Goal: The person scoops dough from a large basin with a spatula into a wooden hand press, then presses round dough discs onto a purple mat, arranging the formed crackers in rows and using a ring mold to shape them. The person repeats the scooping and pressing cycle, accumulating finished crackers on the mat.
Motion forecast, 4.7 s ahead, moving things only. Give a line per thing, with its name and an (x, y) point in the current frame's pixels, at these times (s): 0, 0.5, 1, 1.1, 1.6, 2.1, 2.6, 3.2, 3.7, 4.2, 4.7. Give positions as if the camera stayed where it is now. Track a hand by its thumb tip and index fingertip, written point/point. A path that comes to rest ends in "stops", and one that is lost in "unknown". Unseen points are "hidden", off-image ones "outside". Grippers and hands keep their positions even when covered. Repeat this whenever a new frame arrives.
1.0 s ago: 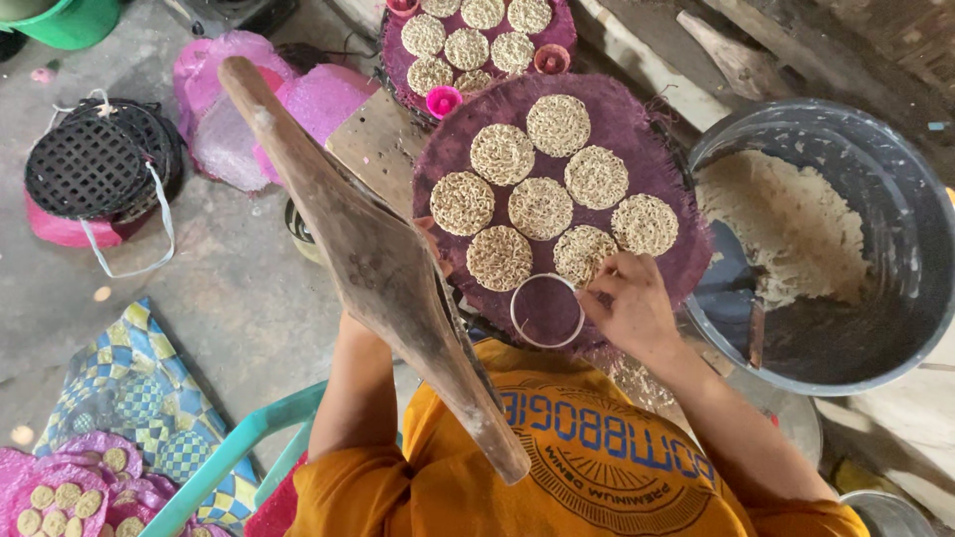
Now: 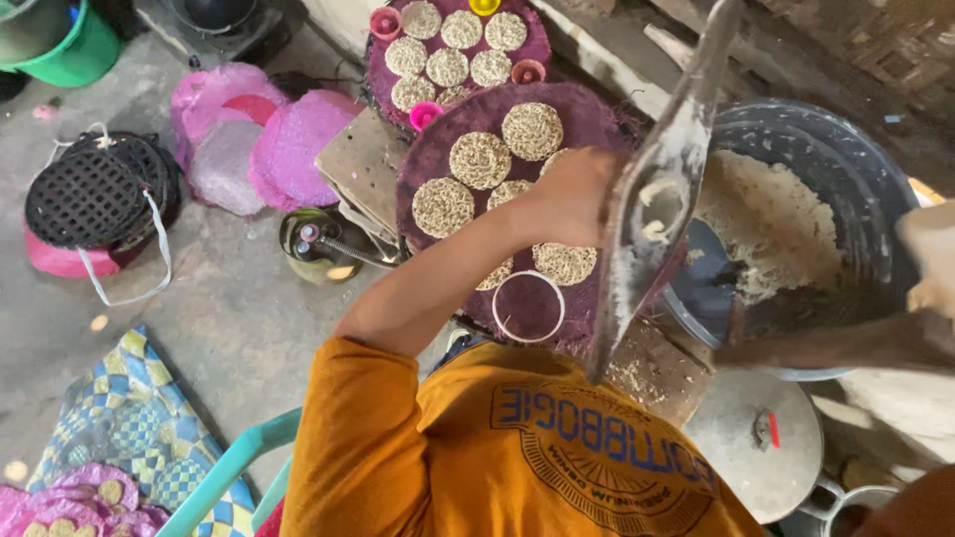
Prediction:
wooden press mold with a round hole: (658, 209) (604, 167) (503, 169) (492, 163) (424, 211) (388, 229) (403, 219) (726, 250) (708, 251) (701, 226) (699, 230)
wooden press plunger with a pale peg: (922, 331) (761, 207) (670, 186) (660, 170) (598, 198) (561, 209) (576, 224) (723, 308) (700, 311) (702, 291) (696, 301)
spatula with a wooden handle: (737, 313) (737, 313) (738, 302) (746, 287) (719, 239) (686, 247) (670, 253) (951, 287) outside outside outside
left hand: (634, 231)/(638, 194) (699, 199)/(705, 141) (576, 182)/(562, 142) (567, 177)/(546, 142) (505, 218)/(482, 199) (466, 239)/(440, 213) (486, 232)/(462, 216) (714, 283)/(735, 238) (702, 254)/(696, 231) (709, 231)/(701, 200) (710, 221)/(697, 211)
right hand: (923, 246)/(923, 230) (728, 258)/(746, 234) (734, 319)/(730, 303) (742, 296)/(737, 282) (721, 248)/(721, 235) (683, 261)/(683, 258) (655, 269)/(650, 261) outside/(944, 285) (885, 271)/(859, 236) outside (945, 226)/(901, 214)

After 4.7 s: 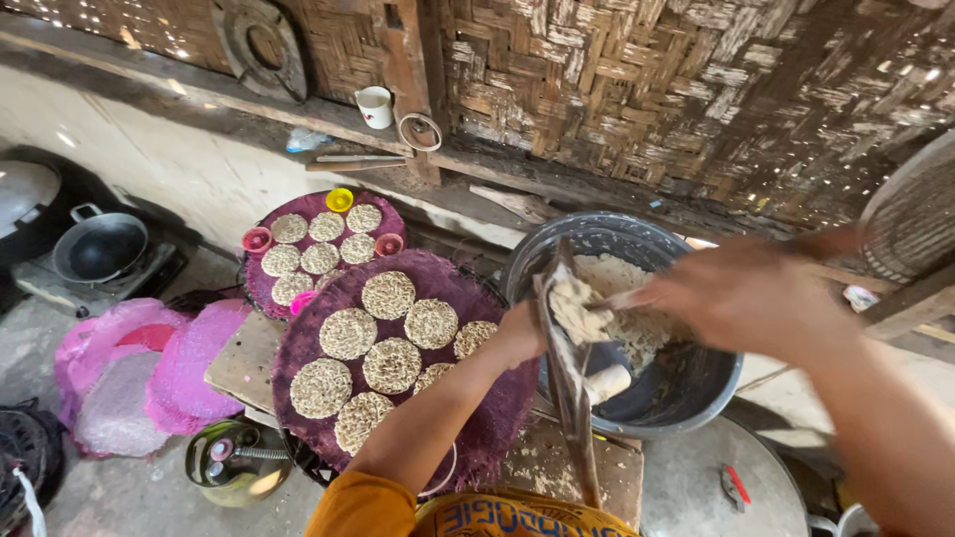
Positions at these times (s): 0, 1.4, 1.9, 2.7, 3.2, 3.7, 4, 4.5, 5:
wooden press mold with a round hole: (563, 331) (549, 321) (531, 308) (557, 318) (577, 317) (569, 309) (559, 306) (560, 310) (415, 277)
wooden press plunger with a pale peg: (586, 392) (572, 387) (560, 371) (575, 372) (603, 384) (590, 372) (582, 373) (582, 367) (540, 363)
spatula with a wooden handle: (664, 291) (661, 292) (662, 277) (657, 293) (630, 318) (668, 309) (638, 337) (626, 343) hidden
left hand: (564, 322)/(556, 316) (562, 332)/(558, 302) (546, 302)/(547, 284) (565, 323)/(552, 305) (596, 318)/(586, 275) (569, 311)/(560, 284) (565, 292)/(563, 273) (558, 290)/(555, 286) (462, 312)/(465, 289)
right hand: (671, 290)/(643, 290) (664, 298)/(686, 289) (669, 289)/(690, 272) (607, 315)/(617, 306) (637, 327)/(635, 323) (676, 324)/(692, 319) (635, 339)/(657, 337) (635, 357)/(649, 351) (627, 352)/(579, 345)

